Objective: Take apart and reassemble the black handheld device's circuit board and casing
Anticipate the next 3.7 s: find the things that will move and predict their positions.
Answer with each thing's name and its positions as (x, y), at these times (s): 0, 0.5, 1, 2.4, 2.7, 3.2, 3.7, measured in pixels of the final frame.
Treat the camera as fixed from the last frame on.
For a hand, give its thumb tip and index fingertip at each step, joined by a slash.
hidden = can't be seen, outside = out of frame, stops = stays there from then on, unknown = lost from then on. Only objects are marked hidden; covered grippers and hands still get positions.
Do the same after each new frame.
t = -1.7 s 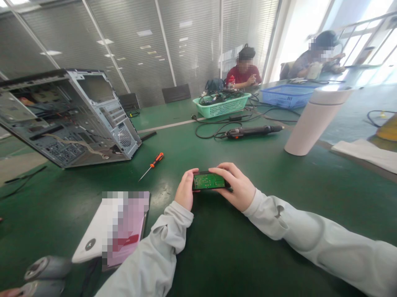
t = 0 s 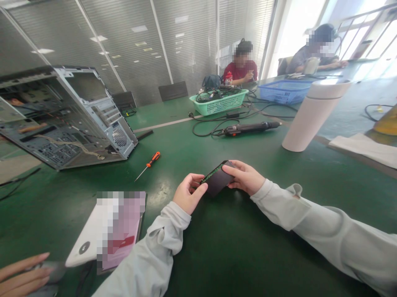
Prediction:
black device casing: (218, 180) (222, 186) (216, 187) (219, 195) (219, 200) (222, 182) (217, 172)
green circuit board with small display: (212, 173) (216, 176) (213, 177) (213, 183) (210, 186) (195, 172) (186, 168)
left hand: (206, 183)/(204, 179) (210, 186)/(204, 196) (201, 177)/(198, 184) (209, 185)/(209, 188) (205, 180)/(206, 188) (184, 167)/(190, 176) (174, 167)/(183, 173)
right hand: (219, 167)/(223, 165) (218, 167)/(221, 168) (220, 177)/(217, 171) (218, 179)/(216, 181) (215, 183)/(219, 189) (223, 166)/(223, 183) (225, 162)/(216, 182)

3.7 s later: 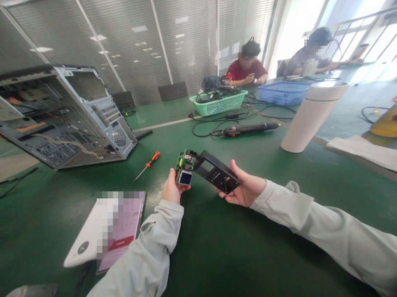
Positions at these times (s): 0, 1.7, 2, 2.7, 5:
black device casing: (216, 172) (391, 187) stops
green circuit board with small display: (185, 168) (190, 169) (191, 169) (200, 177) hidden
left hand: (174, 167)/(182, 173) (178, 167)/(186, 174) (179, 166)/(187, 175) (181, 167)/(198, 182) (200, 184)/(197, 170)

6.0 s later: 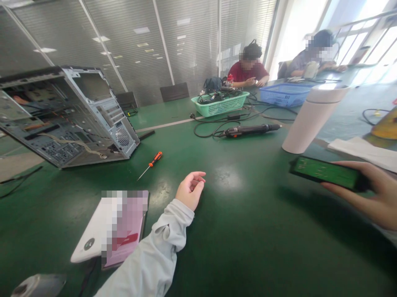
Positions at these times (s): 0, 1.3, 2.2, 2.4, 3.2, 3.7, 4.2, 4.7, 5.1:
black device casing: hidden (214, 174) (216, 176) (217, 176) (216, 178) (221, 172) (218, 175) (219, 181) (219, 184)
left hand: (204, 183)/(205, 175) (202, 176)/(201, 169) (193, 169)/(205, 184) (195, 169)/(205, 186) (204, 180)/(204, 173) (213, 187)/(206, 176) (209, 178)/(202, 176) (207, 177)/(202, 177) (205, 175)/(202, 176)

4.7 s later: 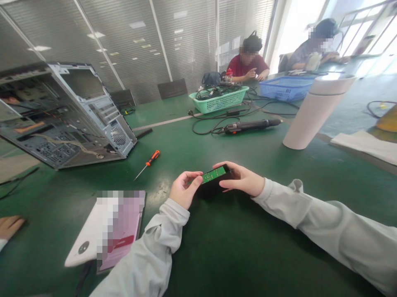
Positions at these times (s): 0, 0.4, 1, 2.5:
black device casing: (216, 180) (216, 184) (219, 192) (220, 179)
green circuit board with small display: (213, 174) (212, 176) (215, 180) (191, 168)
left hand: (204, 177)/(199, 176) (201, 174)/(198, 176) (211, 184)/(213, 181) (189, 171)/(191, 172)
right hand: (219, 185)/(215, 169) (220, 188)/(214, 173) (222, 188)/(215, 179) (222, 171)/(221, 172)

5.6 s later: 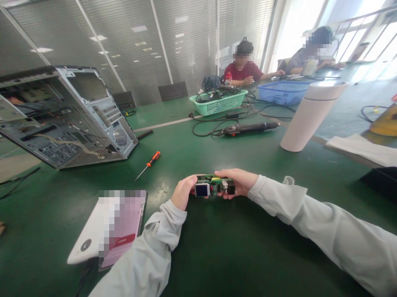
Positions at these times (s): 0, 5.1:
black device casing: (381, 181) (303, 176)
green circuit board with small display: (213, 186) (304, 172)
right hand: (210, 173)/(213, 185) (307, 188)/(308, 166)

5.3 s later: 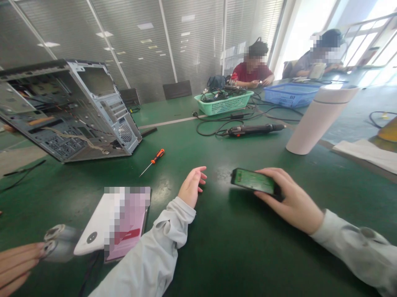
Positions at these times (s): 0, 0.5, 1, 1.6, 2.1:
black device casing: (256, 183) (211, 178) (215, 179) (221, 182) (219, 181)
green circuit board with small display: (254, 180) (208, 176) hidden hidden hidden
left hand: (200, 170)/(206, 170) (189, 164)/(201, 169) (203, 173)/(204, 170) (197, 174)/(203, 192) (213, 177)/(208, 172)
right hand: (258, 190)/(256, 173) (216, 182)/(217, 164) (220, 175)/(225, 172) (225, 176)/(227, 191) (225, 168)/(220, 175)

